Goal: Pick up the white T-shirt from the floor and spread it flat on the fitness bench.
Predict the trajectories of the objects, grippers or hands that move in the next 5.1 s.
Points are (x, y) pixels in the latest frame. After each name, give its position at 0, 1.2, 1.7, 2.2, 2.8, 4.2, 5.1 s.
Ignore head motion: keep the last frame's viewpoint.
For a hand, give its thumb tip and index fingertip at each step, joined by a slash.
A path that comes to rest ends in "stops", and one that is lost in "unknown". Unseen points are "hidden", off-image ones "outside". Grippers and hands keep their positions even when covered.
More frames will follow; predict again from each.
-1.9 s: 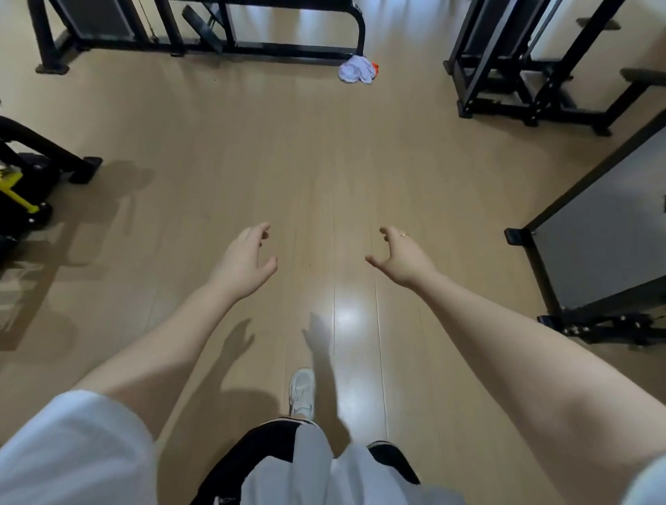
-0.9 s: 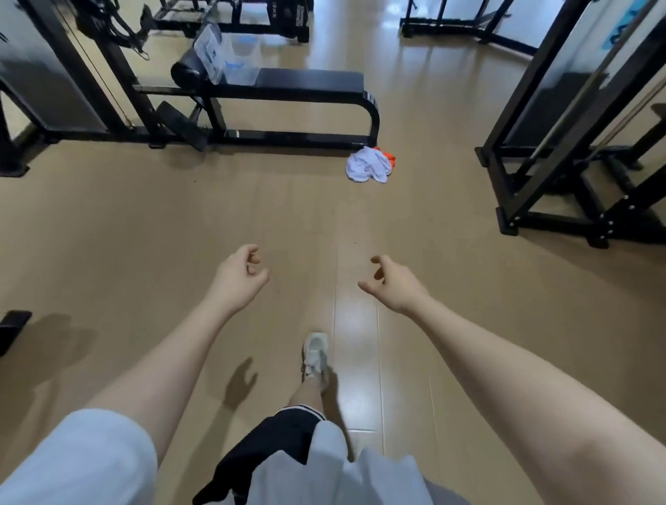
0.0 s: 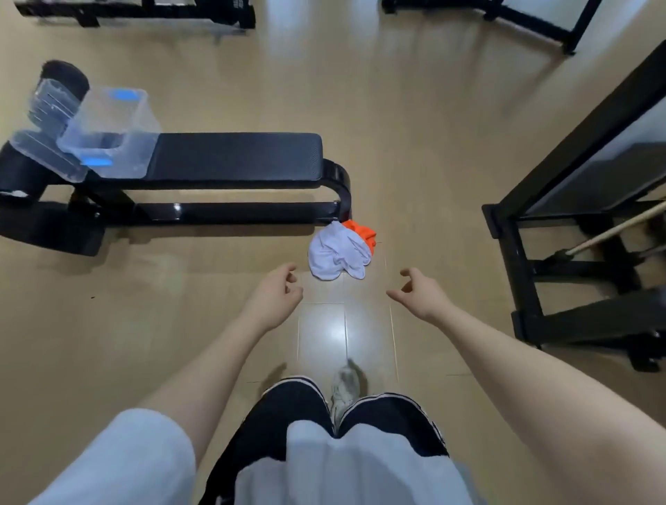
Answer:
white NASA T-shirt: (338, 252) (342, 244) (378, 177) (385, 154) (342, 102) (205, 78) (208, 68)
orange garment: (362, 235) (362, 235) (393, 233) (391, 233) (383, 239) stops
left hand: (298, 288)/(294, 265) (344, 224)/(343, 222) (366, 157)/(365, 153) (379, 146)/(375, 137) (318, 63)/(319, 64) (182, 33)/(183, 35) (190, 2)/(193, 13)
right hand: (387, 289)/(401, 272) (360, 233)/(361, 235) (383, 156)/(382, 169) (389, 141)/(389, 152) (353, 75)/(346, 77) (199, 34)/(194, 23) (216, 54)/(214, 43)

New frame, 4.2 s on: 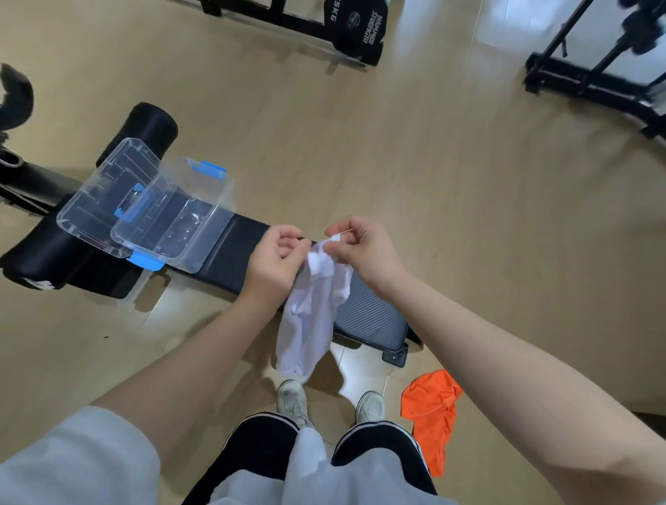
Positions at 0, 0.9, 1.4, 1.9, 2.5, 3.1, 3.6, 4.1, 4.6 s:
white NASA T-shirt: (312, 307) (322, 293) (365, 304) (457, 368) (470, 365) (543, 365) (527, 347) (331, 284) (297, 268)
left hand: (304, 239)/(304, 239) (334, 223)/(331, 228) (319, 241)/(325, 245) (458, 304)/(443, 314) (472, 308)/(476, 302) (580, 320)/(595, 314) (423, 273)/(431, 270) (250, 265)/(254, 263) (238, 265)/(241, 253)
right hand: (327, 247)/(327, 238) (339, 266)/(342, 251) (435, 294)/(423, 295) (462, 290)/(443, 290) (482, 290)/(491, 298) (601, 290)/(596, 277) (497, 216)/(487, 214) (312, 206)/(310, 210) (269, 216)/(261, 215)

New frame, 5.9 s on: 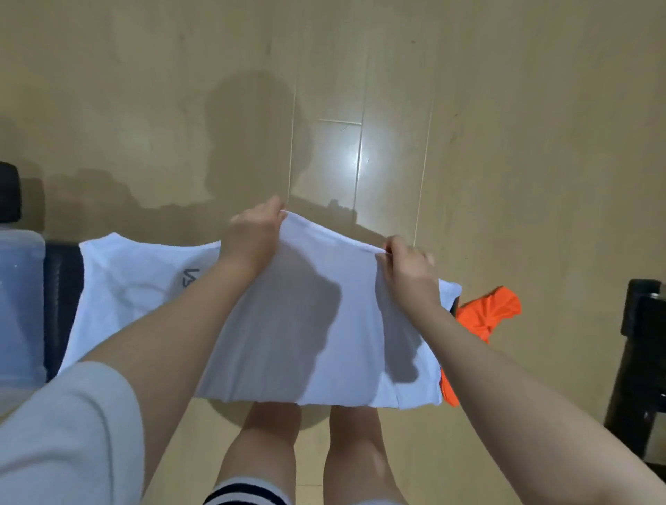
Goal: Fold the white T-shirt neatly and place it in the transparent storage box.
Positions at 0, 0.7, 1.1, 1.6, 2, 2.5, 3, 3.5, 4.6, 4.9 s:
white NASA T-shirt: (276, 323) (287, 295) (270, 333) (286, 309) (272, 329) (248, 333) (248, 335) (243, 334) (247, 355) (242, 370)
left hand: (276, 206)/(272, 213) (203, 137)/(201, 145) (204, 286)/(216, 284) (215, 201)/(218, 199) (243, 279)/(234, 251) (106, 266)/(122, 255) (113, 250)/(115, 256) (113, 360)/(104, 348) (226, 410)/(229, 405) (212, 439)/(212, 444)
right hand: (384, 248)/(390, 254) (427, 153)/(431, 151) (442, 256)/(436, 250) (437, 200)/(425, 186) (337, 286)/(338, 261) (216, 293)/(234, 251) (204, 307)/(206, 267) (215, 370)/(221, 335) (287, 413)/(281, 411) (325, 432)/(317, 441)

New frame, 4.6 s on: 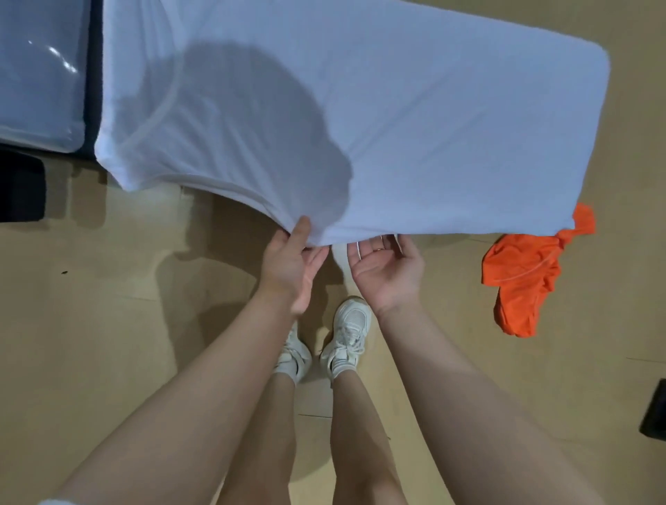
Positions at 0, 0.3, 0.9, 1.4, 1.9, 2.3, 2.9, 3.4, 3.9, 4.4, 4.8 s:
white NASA T-shirt: (349, 130) (356, 119) (356, 118) (353, 89) (379, 95) (411, 89) (394, 90) (362, 102) (361, 106) (348, 108) (324, 98)
left hand: (308, 219)/(312, 214) (298, 234)/(300, 237) (266, 213)/(263, 223) (354, 163)/(359, 149) (493, 196)/(507, 171) (499, 165)/(497, 145) (464, 167)/(452, 144) (312, 182)/(313, 196) (260, 204)/(267, 198) (166, 182)/(174, 191) (134, 123)/(132, 114)
right hand: (387, 224)/(381, 219) (450, 230)/(444, 235) (472, 233)/(495, 245) (540, 221)/(533, 221) (550, 227)/(560, 230) (645, 120)/(631, 124) (589, 189)/(595, 172) (514, 219)/(506, 207) (427, 217)/(426, 202) (323, 143)/(315, 133) (326, 120)/(327, 130)

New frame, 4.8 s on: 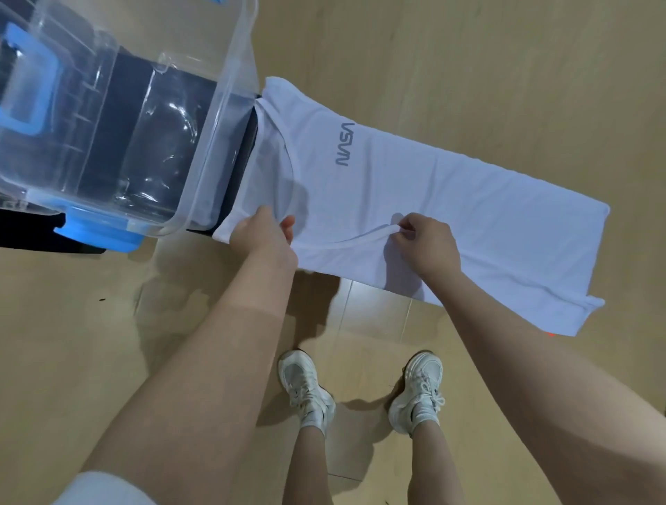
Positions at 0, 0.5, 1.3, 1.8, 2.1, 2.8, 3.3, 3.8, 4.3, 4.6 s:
white NASA T-shirt: (411, 222) (408, 219) (414, 219) (418, 211) (421, 185) (435, 183) (418, 209) (413, 205) (443, 208) (441, 209)
left hand: (267, 219)/(271, 216) (320, 249)/(292, 215) (415, 174)/(412, 148) (395, 132)/(385, 122) (396, 132)/(393, 109) (384, 120)/(393, 133) (409, 188)/(408, 177) (457, 218)/(444, 203) (508, 235)/(510, 225) (498, 234)/(516, 223)
right hand: (404, 231)/(401, 236) (350, 267)/(359, 232) (445, 146)/(440, 151) (394, 149)/(391, 175) (412, 126)/(417, 130) (451, 148)/(435, 156) (474, 182)/(448, 176) (594, 178)/(578, 189) (605, 226)/(575, 230) (593, 214)/(595, 223)

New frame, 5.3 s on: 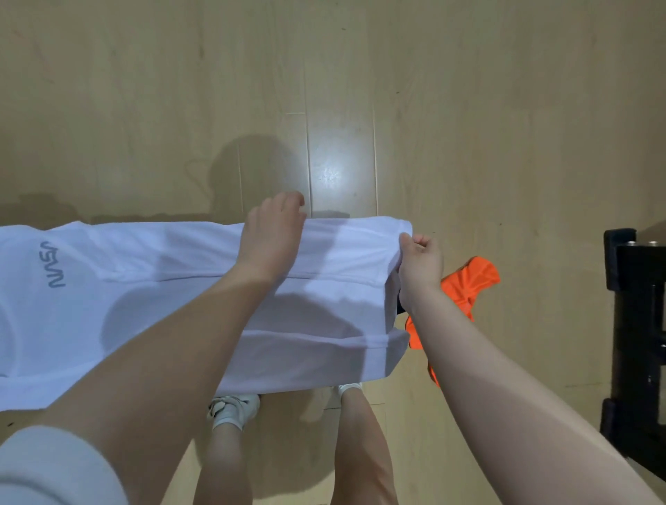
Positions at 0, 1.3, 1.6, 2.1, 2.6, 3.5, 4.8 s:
white NASA T-shirt: (187, 307) (162, 312) (161, 310) (130, 316) (147, 319) (171, 316) (167, 316)
left hand: (294, 212)/(298, 204) outside/(3, 239) outside/(19, 239) outside outside (28, 272)/(14, 274) (232, 308)/(237, 287)
right hand: (400, 234)/(404, 240) (83, 277)/(103, 268) (57, 247)/(110, 233) (52, 274)/(45, 270) (65, 305)/(83, 276) (173, 251)/(182, 247) (343, 277)/(353, 279)

